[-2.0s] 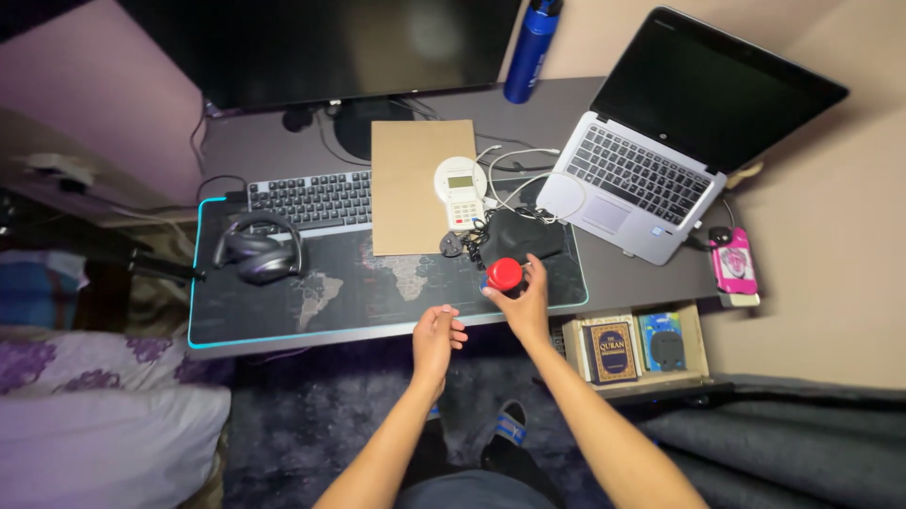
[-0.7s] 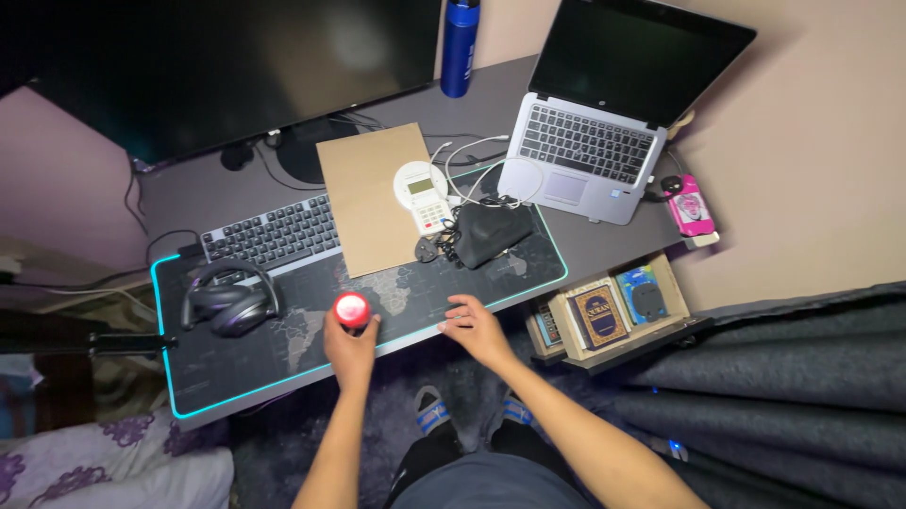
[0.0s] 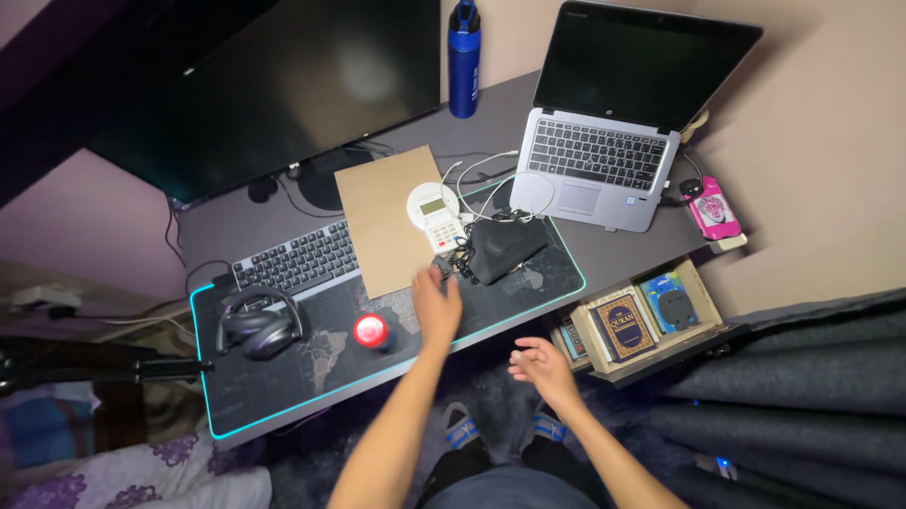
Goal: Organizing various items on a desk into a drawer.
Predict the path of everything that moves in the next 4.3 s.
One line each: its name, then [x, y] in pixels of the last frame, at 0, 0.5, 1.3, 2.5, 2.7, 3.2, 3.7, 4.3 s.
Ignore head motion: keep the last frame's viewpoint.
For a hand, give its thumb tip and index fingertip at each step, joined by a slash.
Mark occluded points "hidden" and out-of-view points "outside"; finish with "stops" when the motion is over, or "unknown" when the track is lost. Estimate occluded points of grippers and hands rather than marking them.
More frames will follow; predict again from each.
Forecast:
white keypad meter with black cord: [436, 216] [432, 200] [401, 242] [599, 288] [602, 289] [592, 292] [552, 340] [574, 349]
left hand: [454, 278]/[438, 275] [468, 218]/[405, 212] [436, 255]/[380, 258] [635, 340]/[581, 276] [623, 348]/[582, 287] [582, 341]/[571, 326] [568, 372]/[559, 351] [582, 380]/[573, 361]
right hand: [518, 356]/[517, 343] [566, 355]/[558, 351] [517, 297]/[509, 297] [614, 310]/[596, 299] [621, 311]/[598, 301] [624, 315]/[597, 303] [592, 362]/[566, 343] [602, 386]/[593, 361]

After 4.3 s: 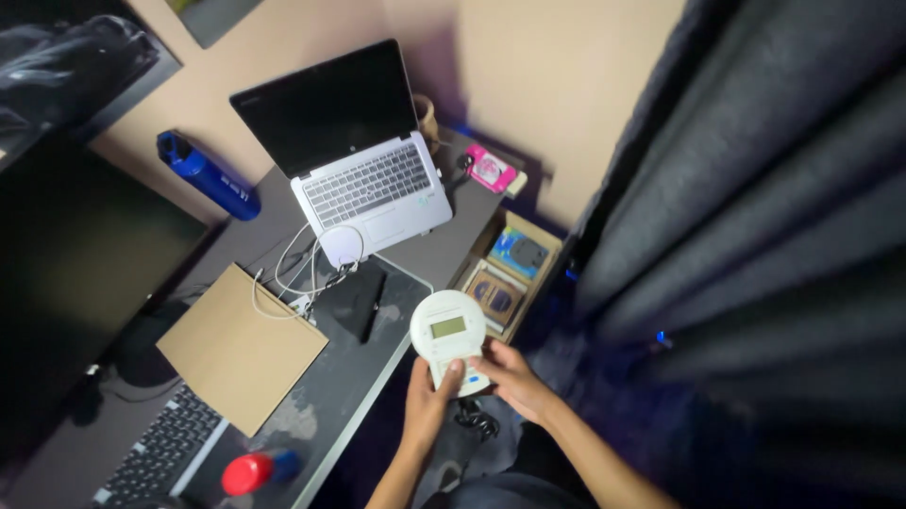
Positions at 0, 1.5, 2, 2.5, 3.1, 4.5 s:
white keypad meter with black cord: [450, 339] [523, 377] [525, 376] [545, 365] [542, 364] [507, 358]
wooden drawer with book compartments: [510, 276] [510, 276] [510, 276] [510, 276] [517, 276] [491, 269]
left hand: [454, 364]/[448, 351] [530, 396]/[523, 384] [529, 393]/[524, 380] [551, 381]/[544, 369] [549, 381]/[541, 369] [516, 373]/[508, 363]
right hand: [473, 358]/[464, 340] [558, 353]/[553, 357] [570, 333]/[567, 329] [568, 333]/[566, 332] [562, 320]/[564, 322] [510, 274]/[510, 277]

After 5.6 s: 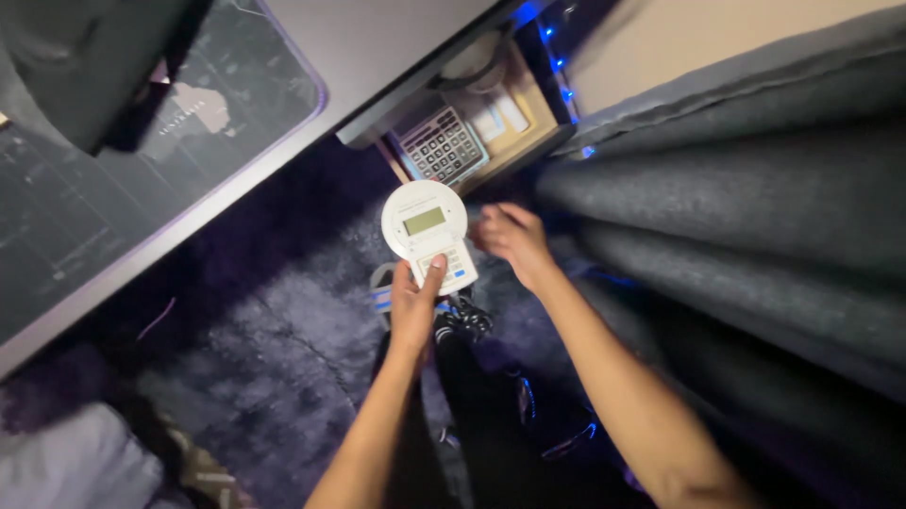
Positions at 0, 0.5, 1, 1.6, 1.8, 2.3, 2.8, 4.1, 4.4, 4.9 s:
white keypad meter with black cord: [428, 235] [445, 213] [465, 181] [464, 200] [456, 210] [412, 237] [372, 262] [446, 219] [441, 204] [386, 165]
white handheld fan: [478, 71] [478, 71] [501, 110] [499, 102] [500, 128] [505, 220] [132, 145] [158, 154] stops
left hand: [439, 260]/[434, 250] [451, 235]/[444, 230] [469, 206]/[459, 197] [472, 221]/[467, 214] [464, 233]/[459, 221] [418, 269]/[413, 246] [378, 296]/[374, 265] [450, 257]/[441, 233] [462, 245]/[445, 214] [420, 225]/[385, 181]
right hand: [488, 209]/[482, 211] [514, 183]/[514, 177] [522, 125]/[522, 105] [492, 148]/[504, 134] [502, 176]/[505, 161] [528, 272]/[532, 255] [296, 117]/[248, 94] [497, 259]/[454, 263] [526, 247]/[503, 249] [595, 240]/[564, 235]

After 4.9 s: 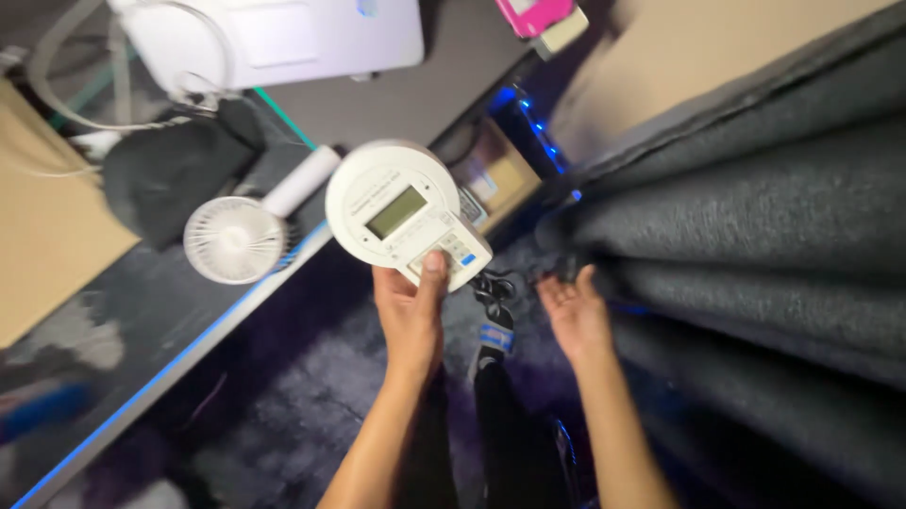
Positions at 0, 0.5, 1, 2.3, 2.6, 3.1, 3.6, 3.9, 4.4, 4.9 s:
white keypad meter with black cord: [405, 219] [400, 222] [372, 236] [358, 252] [307, 263] [327, 250] [444, 265] [409, 244] [364, 260] [380, 264]
left hand: [432, 257]/[406, 231] [423, 258]/[420, 233] [392, 267]/[404, 246] [374, 322]/[373, 274] [361, 300]/[318, 259] [341, 308]/[340, 276] [455, 339]/[443, 275] [455, 301]/[404, 254] [403, 285]/[383, 266] [415, 313]/[397, 287]
right hand: [591, 269]/[564, 269] [522, 240]/[471, 249] [478, 330]/[455, 332] [483, 300]/[472, 297] [463, 305]/[457, 334] [428, 318]/[418, 320] [495, 332]/[476, 320] [495, 307]/[496, 282] [481, 367]/[474, 326] [502, 312]/[493, 306]

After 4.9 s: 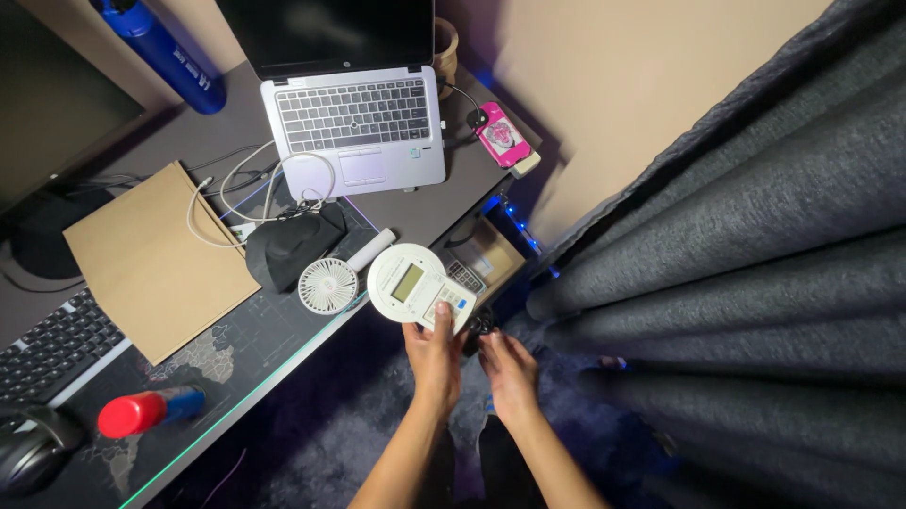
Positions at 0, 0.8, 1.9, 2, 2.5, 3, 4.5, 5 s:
white keypad meter with black cord: [418, 288] [497, 325] [497, 301] [496, 298] [499, 288] [504, 284] [497, 278] [502, 288]
left hand: [439, 306]/[428, 298] [511, 339]/[500, 326] [500, 311]/[501, 316] [502, 308]/[500, 317] [506, 298]/[499, 306] [507, 299]/[503, 301] [525, 284]/[509, 281] [496, 278]/[485, 269]
right hand: [499, 335]/[493, 334] [545, 344]/[547, 341] [512, 309]/[515, 304] [512, 304]/[515, 297] [516, 295]/[517, 288] [522, 292]/[522, 283] [525, 296]/[527, 295] [521, 288]/[522, 275]

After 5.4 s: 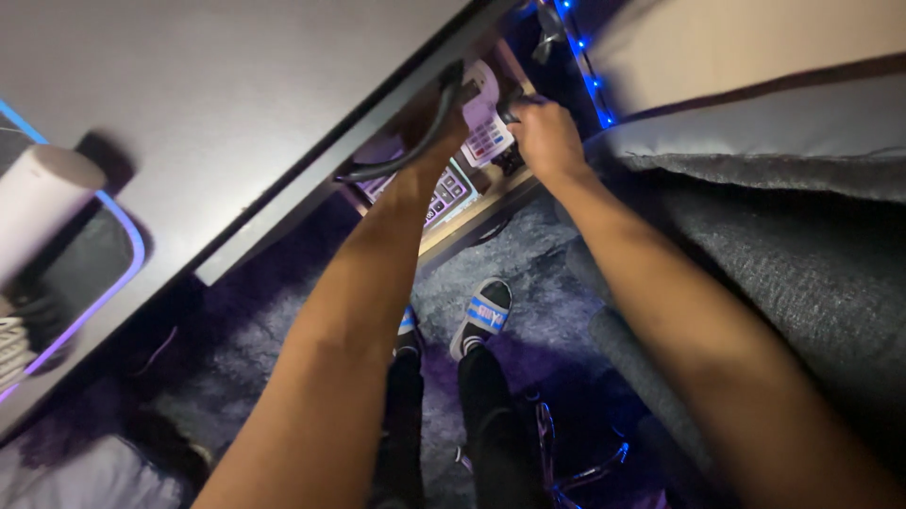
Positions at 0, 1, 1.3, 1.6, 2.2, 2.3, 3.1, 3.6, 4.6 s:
white keypad meter with black cord: [481, 119] [471, 92] stops
white handheld fan: [34, 226] [34, 226] [34, 226] [34, 226] [34, 226] [34, 226] [34, 226] outside [418, 331]
grey desk calculator: [436, 192] [437, 173] [431, 170] [421, 161] [412, 155] [412, 158] [394, 171] stops
left hand: [460, 87]/[446, 56] [421, 160]/[397, 158] [410, 150]/[388, 139] [406, 169]/[389, 168] [423, 198]/[377, 165] [421, 208]/[376, 171] [147, 408]/[187, 388] [140, 458]/[173, 442] [406, 397]/[450, 391]
right hand: [507, 126]/[511, 107] [463, 192]/[465, 155] [461, 183]/[464, 167] [455, 166]/[470, 148] [451, 151]/[460, 141] [453, 155]/[458, 137] outside [7, 214]/outside [426, 415]/[420, 376]

